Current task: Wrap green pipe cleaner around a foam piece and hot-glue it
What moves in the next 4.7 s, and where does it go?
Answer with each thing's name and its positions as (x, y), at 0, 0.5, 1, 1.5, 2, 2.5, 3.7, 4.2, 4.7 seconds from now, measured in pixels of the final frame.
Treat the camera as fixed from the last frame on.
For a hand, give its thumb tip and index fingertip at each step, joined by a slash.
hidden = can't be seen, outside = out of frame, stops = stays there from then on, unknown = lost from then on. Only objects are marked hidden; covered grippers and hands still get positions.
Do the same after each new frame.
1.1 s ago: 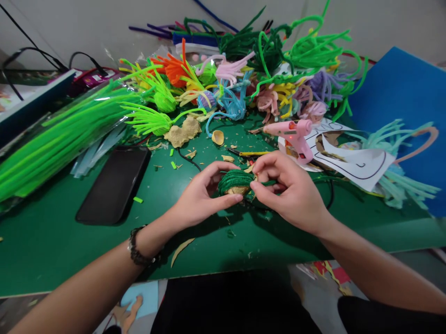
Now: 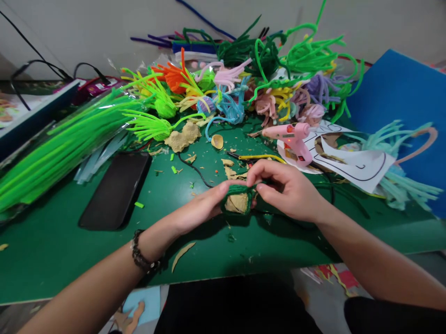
tan foam piece wrapped in dark green pipe cleaner: (238, 199) (244, 225) (246, 224) (243, 215) (240, 206) (241, 206) (244, 211) (241, 202) (242, 203)
left hand: (234, 185)/(251, 190) (250, 207)/(263, 219) (246, 221)/(263, 206) (242, 220)/(259, 204) (237, 209)/(250, 199) (235, 210)/(252, 197) (239, 208)/(253, 195) (234, 204)/(250, 188) (235, 208)/(256, 190)
right hand: (260, 188)/(251, 187) (261, 200)/(252, 212) (248, 203)/(244, 209) (247, 197)/(244, 198) (248, 199)/(254, 206) (248, 202)/(255, 208) (247, 197)/(241, 197) (248, 193)/(251, 194) (248, 194)/(252, 197)

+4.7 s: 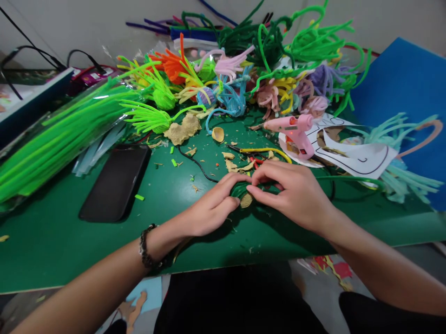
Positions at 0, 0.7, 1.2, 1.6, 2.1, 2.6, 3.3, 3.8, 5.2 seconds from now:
tan foam piece wrapped in dark green pipe cleaner: (243, 195) (242, 189) (241, 187) (240, 186) (236, 182) stops
left hand: (236, 200)/(257, 183) (234, 195)/(255, 175) (232, 194)/(250, 174) (232, 187)/(247, 173) (228, 179)/(239, 170) stops
right hand: (250, 186)/(254, 190) (268, 161)/(268, 175) (265, 159)/(268, 173) (290, 148)/(284, 169) (262, 180)/(265, 182) (253, 177)/(249, 180) (253, 172)/(252, 179) (256, 167)/(249, 176) (340, 158)/(328, 168)

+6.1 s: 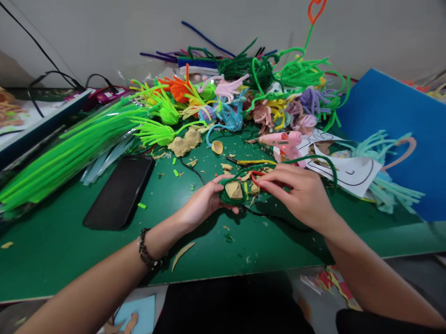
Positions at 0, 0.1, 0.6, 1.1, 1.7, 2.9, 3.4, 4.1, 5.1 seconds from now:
right hand: (261, 183)/(259, 190) (271, 180)/(269, 189) (274, 182)/(273, 192) (296, 171)/(289, 178) (261, 191)/(261, 179) (291, 180)/(291, 204) (254, 193)/(252, 182) (268, 181)/(270, 198) (251, 193)/(251, 186)

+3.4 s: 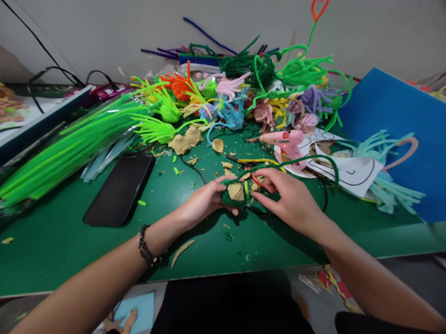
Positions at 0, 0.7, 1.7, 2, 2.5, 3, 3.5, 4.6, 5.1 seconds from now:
right hand: (254, 191)/(252, 181) (268, 180)/(270, 196) (251, 192)/(251, 184) (265, 181)/(264, 195) (251, 194)/(251, 188) (261, 196)/(262, 199) (256, 192)/(259, 196) (257, 185)/(250, 184) (259, 184)/(254, 182)

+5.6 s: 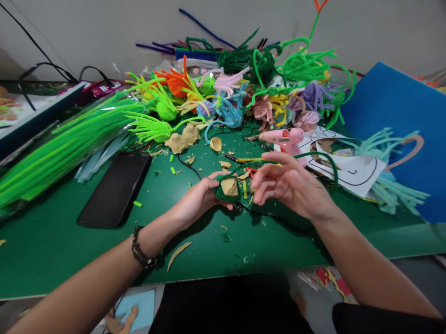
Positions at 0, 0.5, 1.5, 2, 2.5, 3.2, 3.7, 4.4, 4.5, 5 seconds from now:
tan foam piece wrapped in dark green pipe cleaner: (229, 187) (228, 192) (213, 180) (213, 177) (217, 185) (226, 195) stops
left hand: (221, 181)/(233, 175) (219, 186)/(241, 181) (202, 172)/(223, 167) (202, 169)/(223, 165) (207, 167)/(225, 171) (222, 178)/(235, 179) stops
right hand: (287, 173)/(262, 161) (303, 149)/(258, 164) (257, 179)/(258, 184) (268, 169)/(258, 172) (280, 179)/(282, 193) (271, 179)/(264, 195) (262, 166)/(269, 172) (268, 167)/(270, 170) (268, 165)/(273, 171) (265, 171)/(268, 172)

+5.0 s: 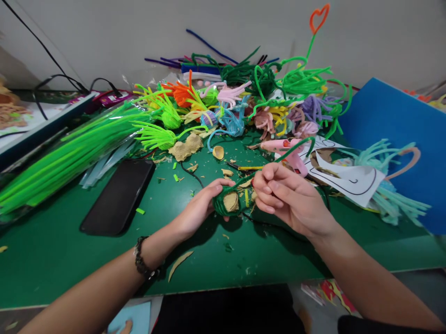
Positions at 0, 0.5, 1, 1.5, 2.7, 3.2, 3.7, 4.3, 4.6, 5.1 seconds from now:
right hand: (267, 182)/(270, 183) (266, 181)/(278, 187) (267, 179)/(274, 184) (267, 177)/(271, 175) (269, 180)/(262, 173) (269, 181)/(274, 186) (270, 197)/(289, 204) (287, 201)/(302, 212) (286, 202)/(291, 202) (272, 197)/(272, 209)

